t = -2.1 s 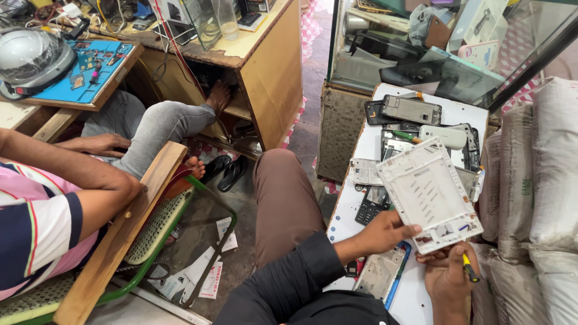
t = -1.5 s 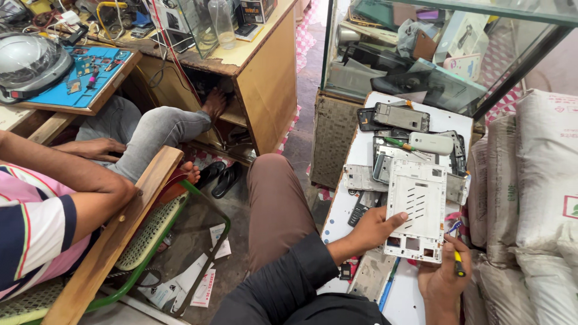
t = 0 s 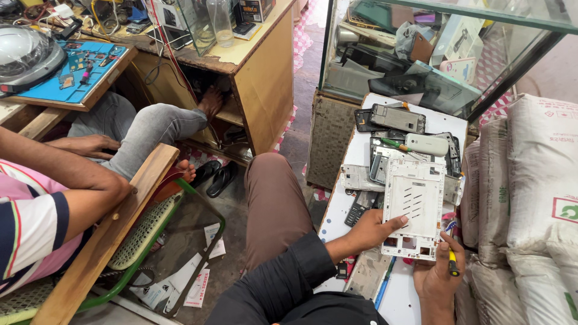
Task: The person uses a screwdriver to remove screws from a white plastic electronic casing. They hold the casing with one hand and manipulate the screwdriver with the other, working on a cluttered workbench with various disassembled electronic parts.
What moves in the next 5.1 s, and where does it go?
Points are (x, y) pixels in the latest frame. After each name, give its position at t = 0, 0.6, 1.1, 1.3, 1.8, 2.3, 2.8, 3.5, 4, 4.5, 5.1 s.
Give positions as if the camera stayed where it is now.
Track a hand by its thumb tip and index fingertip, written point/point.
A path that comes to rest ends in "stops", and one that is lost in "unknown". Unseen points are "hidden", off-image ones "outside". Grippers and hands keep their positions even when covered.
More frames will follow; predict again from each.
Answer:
white plastic tablet casing: (413, 209) (392, 261) (366, 262) (378, 248) (352, 229) (361, 221) (374, 199) (397, 199) (408, 185) (406, 194) (410, 198)
yellow and black screwdriver: (452, 258) (429, 320) (399, 320) (408, 302) (388, 291) (399, 281) (414, 252) (438, 241) (449, 224) (449, 234) (453, 239)
left hand: (401, 221)/(405, 224) (384, 274)/(388, 272) (354, 280)/(361, 277) (366, 264)/(371, 261) (345, 243)/(354, 247) (352, 231)/(361, 235) (367, 211)/(375, 213) (395, 209)/(400, 211) (406, 194)/(411, 197) (406, 205)/(410, 207) (408, 209)/(413, 211)
right hand: (442, 247)/(440, 237) (425, 303)/(423, 289) (394, 310)/(394, 293) (402, 291)/(401, 275) (384, 283)/(386, 265) (392, 270)/(392, 253) (408, 239)/(406, 230) (436, 229)/(432, 224) (445, 212)/(441, 208) (445, 222)/(441, 219) (448, 226)/(444, 222)

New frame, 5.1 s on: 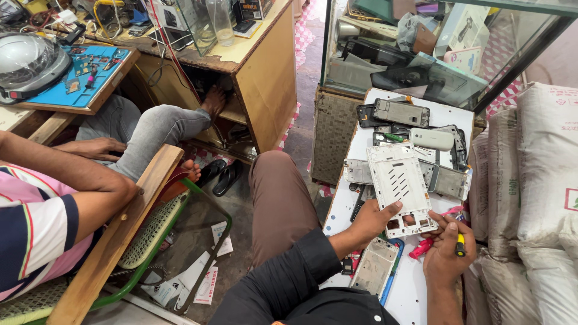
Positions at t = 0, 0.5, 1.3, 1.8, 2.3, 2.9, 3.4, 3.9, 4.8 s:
white plastic tablet casing: (400, 189) (394, 180) (396, 168) (396, 164) (387, 158) (380, 152) (393, 155) (419, 149) (465, 100)
yellow and black screwdriver: (460, 242) (453, 230) (454, 216) (453, 211) (443, 204) (436, 197) (451, 202) (479, 196) (500, 148)
left hand: (398, 203)/(405, 206) (395, 194)/(401, 196) (398, 184)/(404, 185) (395, 178)/(402, 183) (387, 173)/(393, 176) (380, 166)/(387, 172) (391, 170)/(398, 176) (419, 164)/(425, 169) (450, 127)/(458, 129)
right hand: (453, 224)/(447, 218) (447, 213)/(441, 207) (449, 200)/(444, 196) (447, 195)/(441, 190) (437, 187)/(431, 184) (430, 182)/(425, 178) (443, 186)/(438, 182) (473, 180)/(467, 175) (485, 142)/(485, 135)

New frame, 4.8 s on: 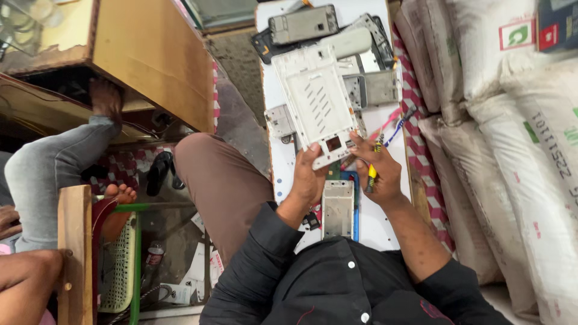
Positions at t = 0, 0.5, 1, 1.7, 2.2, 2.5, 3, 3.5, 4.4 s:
white plastic tablet casing: (318, 103) (367, 117) (337, 125) (335, 150) (310, 130) (243, 155) (225, 176) (238, 172) (238, 176)
yellow and black screwdriver: (374, 165) (402, 197) (381, 214) (378, 228) (363, 215) (357, 212) (353, 214) (354, 201) (339, 216)
left hand: (313, 148)/(328, 135) (349, 159)/(352, 145) (319, 167)/(322, 153) (289, 175)/(310, 165) (273, 169)/(295, 164) (280, 177)/(299, 155) (287, 194)/(307, 164) (279, 171)/(309, 151) (274, 181)/(306, 165)
right hand: (357, 161)/(353, 152) (383, 190)/(379, 180) (374, 216)/(362, 187) (372, 220)/(363, 198) (354, 209)/(346, 188) (348, 206)/(341, 187) (342, 206)/(336, 190) (347, 202)/(349, 176) (331, 216)/(332, 191)

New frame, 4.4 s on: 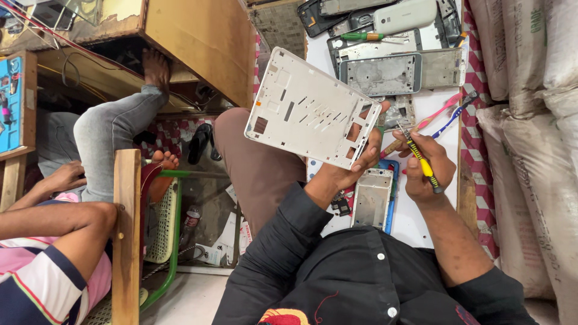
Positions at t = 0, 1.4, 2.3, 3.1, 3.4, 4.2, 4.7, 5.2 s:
white plastic tablet casing: (312, 111) (362, 169) (353, 130) (333, 110) (333, 110) (334, 113) (335, 105) (336, 94)
yellow and black screwdriver: (421, 160) (439, 164) (422, 186) (415, 185) (408, 179) (414, 186) (425, 175) (410, 166)
left hand: (352, 116)/(386, 106) (304, 145)/(294, 133) (355, 161)/(361, 146) (338, 136)/(348, 121) (337, 134)/(348, 119) (345, 153)/(351, 130) (349, 145)/(354, 124) (354, 127)/(354, 113)
right hand: (412, 158)/(415, 133) (439, 171)/(426, 158) (399, 170)/(404, 167) (409, 163)/(397, 149) (402, 160)/(395, 144) (401, 163)/(394, 152) (411, 152)/(404, 144) (400, 142)/(393, 137)

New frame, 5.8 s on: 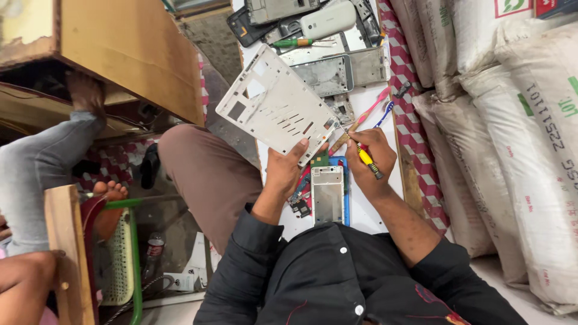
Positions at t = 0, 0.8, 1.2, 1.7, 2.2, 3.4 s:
white plastic tablet casing: (278, 107) (297, 78) (294, 82) (289, 80) (284, 81) (275, 73)
yellow and black screwdriver: (364, 156) (356, 153) (352, 155) (344, 161) (350, 151) (354, 135)
left hand: (306, 142)/(303, 125) (304, 133)/(308, 116) (293, 126)/(306, 114) (292, 125)/(303, 113) (287, 125)/(299, 111) (285, 117)/(296, 104)
right hand: (350, 142)/(352, 136) (339, 137)/(341, 133) (337, 140)/(337, 135) (326, 147)/(326, 138) (333, 135)/(334, 127) (343, 132)/(343, 103)

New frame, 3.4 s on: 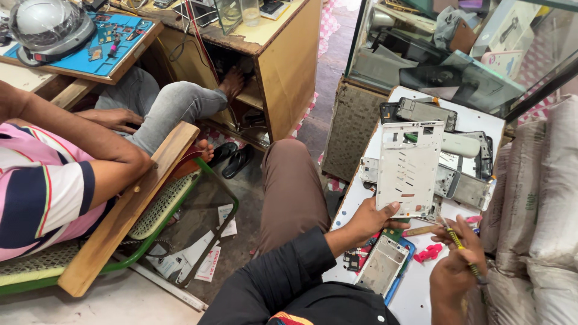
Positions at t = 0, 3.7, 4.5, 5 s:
white plastic tablet casing: (409, 170) (406, 154) (403, 154) (398, 151)
left hand: (398, 202)/(408, 199) (394, 186)/(402, 188) (391, 187)/(400, 190) (388, 186)/(396, 187)

